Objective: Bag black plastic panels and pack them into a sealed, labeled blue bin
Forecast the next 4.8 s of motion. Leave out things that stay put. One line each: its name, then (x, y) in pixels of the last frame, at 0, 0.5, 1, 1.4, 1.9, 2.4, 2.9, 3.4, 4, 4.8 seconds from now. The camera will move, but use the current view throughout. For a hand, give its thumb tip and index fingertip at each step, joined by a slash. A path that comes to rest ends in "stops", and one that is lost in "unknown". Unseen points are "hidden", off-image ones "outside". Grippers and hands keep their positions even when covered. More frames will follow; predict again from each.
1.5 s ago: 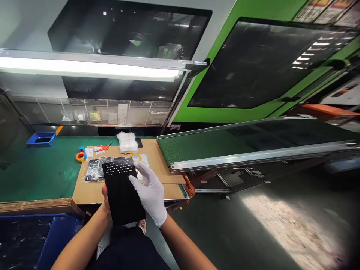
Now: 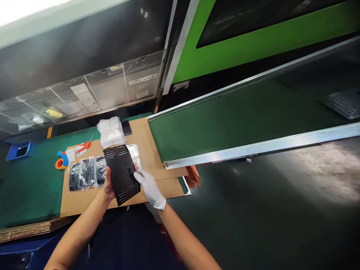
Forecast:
black perforated plastic panel: (122, 175) (143, 171) (148, 201) (137, 192) (135, 185) (133, 188) (138, 184) (138, 185) (136, 184) (136, 180)
left hand: (109, 166)/(133, 163) (133, 171)/(139, 164) (131, 170)/(132, 171) (131, 167)/(131, 170) (131, 167)/(131, 170) (129, 166)/(130, 167) (128, 167)/(129, 169) (119, 175)/(128, 171) (119, 176)/(127, 170) (122, 172)/(128, 168)
right hand: (134, 171)/(133, 173) (149, 170)/(150, 177) (154, 201)/(155, 214) (141, 190)/(144, 200) (138, 180)/(140, 188) (136, 183)/(139, 191) (141, 179)/(146, 187) (142, 180)/(145, 189) (141, 179)/(144, 189) (141, 175)/(141, 185)

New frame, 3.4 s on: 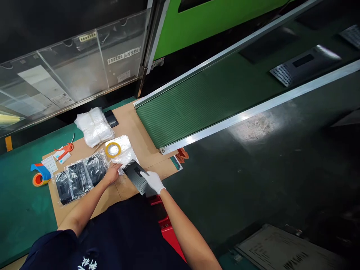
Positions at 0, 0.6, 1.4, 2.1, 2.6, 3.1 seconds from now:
black perforated plastic panel: (138, 178) (136, 178) (134, 173) (128, 168) (128, 159) (131, 172)
left hand: (116, 172)/(123, 165) (116, 174)/(122, 165) (118, 169)/(123, 163) (120, 166)/(122, 162) (120, 161)/(122, 159) (124, 170)/(124, 170)
right hand: (141, 172)/(145, 179) (140, 172)/(145, 179) (139, 168)/(141, 177) (136, 163)/(136, 165) (140, 159)/(136, 155) (142, 159)/(146, 158)

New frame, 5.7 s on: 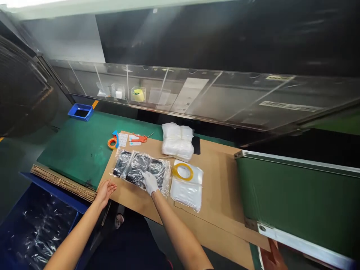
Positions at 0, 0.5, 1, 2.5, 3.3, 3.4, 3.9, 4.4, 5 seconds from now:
stack of bagged black panels: (158, 175) (158, 175) (158, 175) (156, 176) (157, 178) (157, 177) (155, 179) (161, 182) (156, 194)
large blue bin with flaps: (40, 227) (40, 227) (1, 259) (55, 214) stops
left hand: (110, 181)/(110, 180) (113, 185)/(112, 185) (67, 224)/(66, 219) (148, 187)/(149, 177) (155, 182)/(150, 171) (154, 182)/(150, 171) (150, 181)/(148, 170) (149, 180)/(148, 172) (153, 200)/(152, 186)

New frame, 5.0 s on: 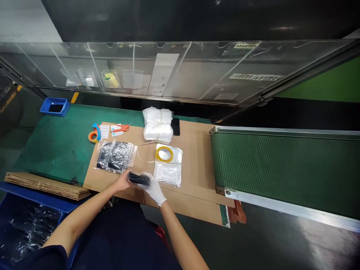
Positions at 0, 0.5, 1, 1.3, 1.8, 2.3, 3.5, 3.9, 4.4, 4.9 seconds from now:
stack of bagged black panels: (139, 179) (139, 181) (129, 182) (87, 202) (12, 247) (67, 228) (64, 234) hidden hidden hidden
large blue bin with flaps: (31, 225) (31, 225) (31, 225) (31, 225) (22, 248) (44, 234) (32, 240) (2, 262) (31, 224) (31, 224)
left hand: (136, 185)/(135, 173) (135, 188)/(133, 172) (131, 192)/(128, 180) (98, 211)/(97, 196) (54, 268)/(53, 254) outside/(76, 256) outside/(51, 267) (38, 232)/(44, 226) (115, 162)/(114, 154) (123, 163)/(119, 154)
right hand: (137, 183)/(141, 174) (137, 185)/(140, 174) (127, 191)/(129, 182) (94, 209)/(96, 194) (34, 232)/(31, 224) (76, 218)/(76, 219) (72, 226)/(75, 223) (52, 227)/(52, 226) (130, 158)/(132, 159) (125, 154)/(126, 155)

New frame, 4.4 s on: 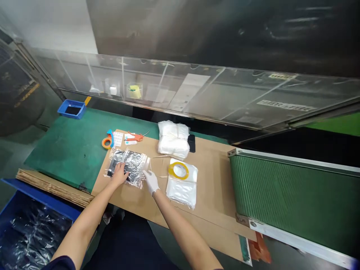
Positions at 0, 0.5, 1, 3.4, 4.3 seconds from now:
stack of bagged black panels: (135, 167) (135, 170) (135, 173) (80, 204) (87, 222)
large blue bin with flaps: (33, 229) (33, 229) (33, 229) (33, 229) (52, 236)
left hand: (127, 173)/(126, 164) (134, 174)/(131, 164) (136, 177)/(131, 164) (43, 261)/(43, 231) outside/(81, 263)
right hand: (143, 171)/(145, 171) (137, 165)/(138, 167) (136, 164)/(136, 168) (61, 231)/(65, 212) (78, 224)/(78, 224)

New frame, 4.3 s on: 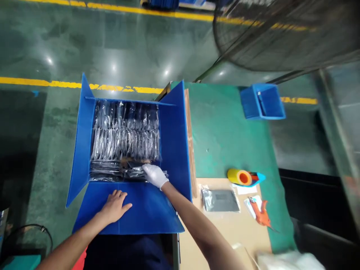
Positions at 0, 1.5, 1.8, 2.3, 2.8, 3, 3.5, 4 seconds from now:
stack of bagged black panels: (220, 200) (220, 200) (227, 205) (215, 207) (224, 224) (231, 238) (228, 249) (245, 261)
left hand: (129, 203)/(127, 195) (236, 227)/(234, 217) (239, 211)/(239, 202) (233, 220)/(222, 209) (250, 251)/(231, 228) (252, 265)/(239, 241) outside/(250, 259) outside/(250, 264)
right hand: (146, 173)/(143, 170) (251, 254)/(238, 240) (239, 245)/(234, 235) (228, 227)/(228, 220) (239, 245)/(236, 230) (247, 259)/(238, 243) (237, 262)/(233, 250) outside/(240, 261)

